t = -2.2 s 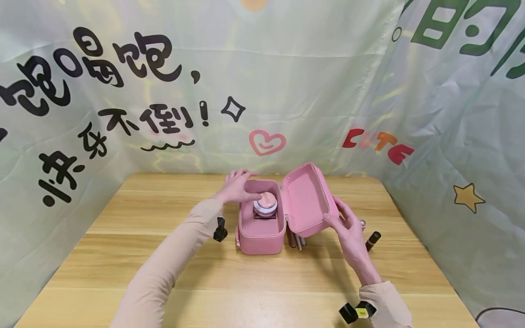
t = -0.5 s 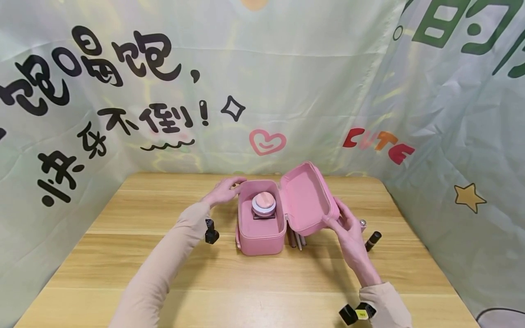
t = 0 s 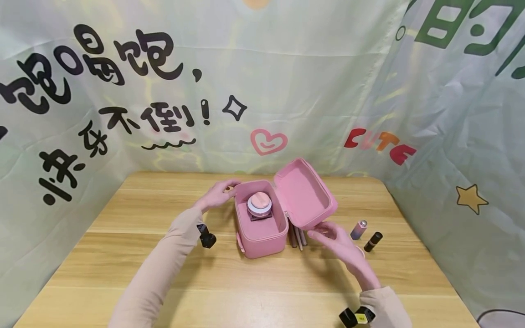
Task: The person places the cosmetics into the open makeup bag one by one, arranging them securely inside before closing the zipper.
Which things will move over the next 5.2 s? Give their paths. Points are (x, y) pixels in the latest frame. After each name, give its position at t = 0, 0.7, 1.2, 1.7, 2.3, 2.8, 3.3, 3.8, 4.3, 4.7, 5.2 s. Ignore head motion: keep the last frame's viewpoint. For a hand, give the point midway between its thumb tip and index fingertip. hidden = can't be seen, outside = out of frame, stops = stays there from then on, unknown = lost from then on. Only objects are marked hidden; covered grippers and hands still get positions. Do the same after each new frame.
pink makeup bag: (262, 222) (260, 223) (258, 224) (255, 224) stops
left hand: (243, 187) (239, 189) (235, 195) (230, 202) (229, 210) (227, 212) (227, 214) (229, 216) (233, 220) (233, 222) (223, 225)
right hand: (315, 231) (297, 233) (293, 233) (292, 228) (291, 222) (289, 221) (290, 220) (290, 218) (290, 217) (291, 213) (291, 210)

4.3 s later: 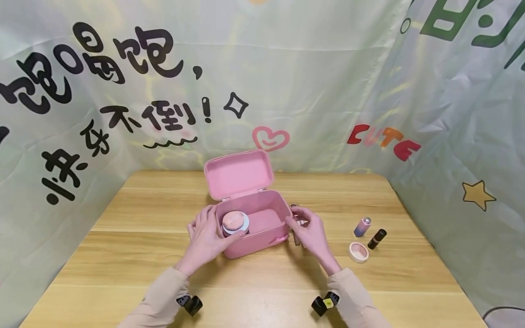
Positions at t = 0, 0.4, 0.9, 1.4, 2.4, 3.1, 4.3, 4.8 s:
left hand: (235, 219) (236, 221) (226, 224) (231, 229) (240, 231) (204, 200) (199, 205) (199, 206)
right hand: (292, 215) (293, 211) (293, 208) (286, 208) stops

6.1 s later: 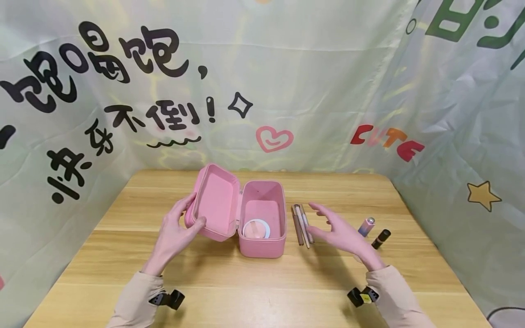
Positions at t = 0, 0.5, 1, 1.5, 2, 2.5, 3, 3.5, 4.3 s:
silver-pink cosmetic pen: (307, 224) (307, 224) (307, 224) (307, 224) (308, 225) (308, 225) (308, 221) (305, 212) (287, 192)
right hand: (313, 216) (321, 219) (316, 217) (313, 224) (312, 220) (313, 221) (310, 218) (308, 212) (290, 190)

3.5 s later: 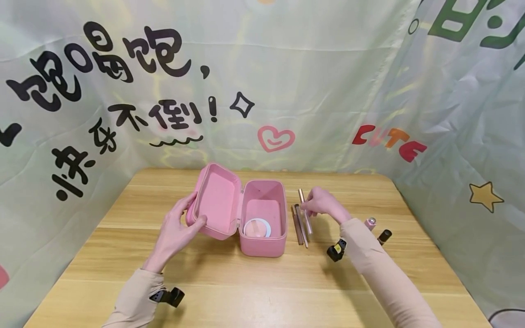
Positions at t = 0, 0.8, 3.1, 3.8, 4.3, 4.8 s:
silver-pink cosmetic pen: (306, 211) (287, 191) hidden (277, 226) (275, 218) (275, 218)
right hand: (309, 211) (291, 190) unknown

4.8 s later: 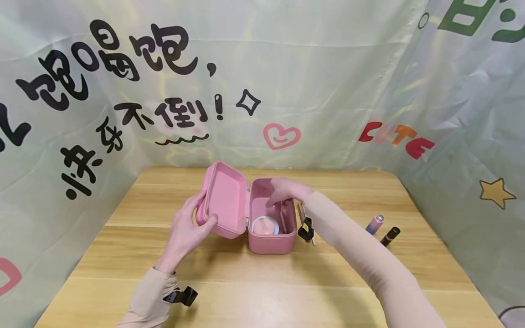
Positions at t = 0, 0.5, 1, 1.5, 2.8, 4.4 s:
brown eyebrow pencil: (304, 224) (304, 224) (304, 224) (304, 224) (303, 222) (301, 207)
right hand: (276, 207) (295, 188) (310, 211) (307, 222) (308, 221) (305, 210)

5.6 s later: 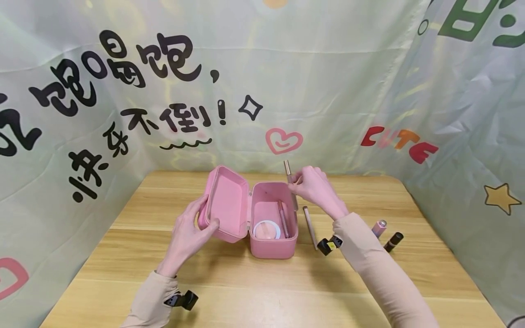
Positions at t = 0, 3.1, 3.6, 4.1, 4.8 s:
brown eyebrow pencil: (291, 185) hidden hidden hidden (278, 220)

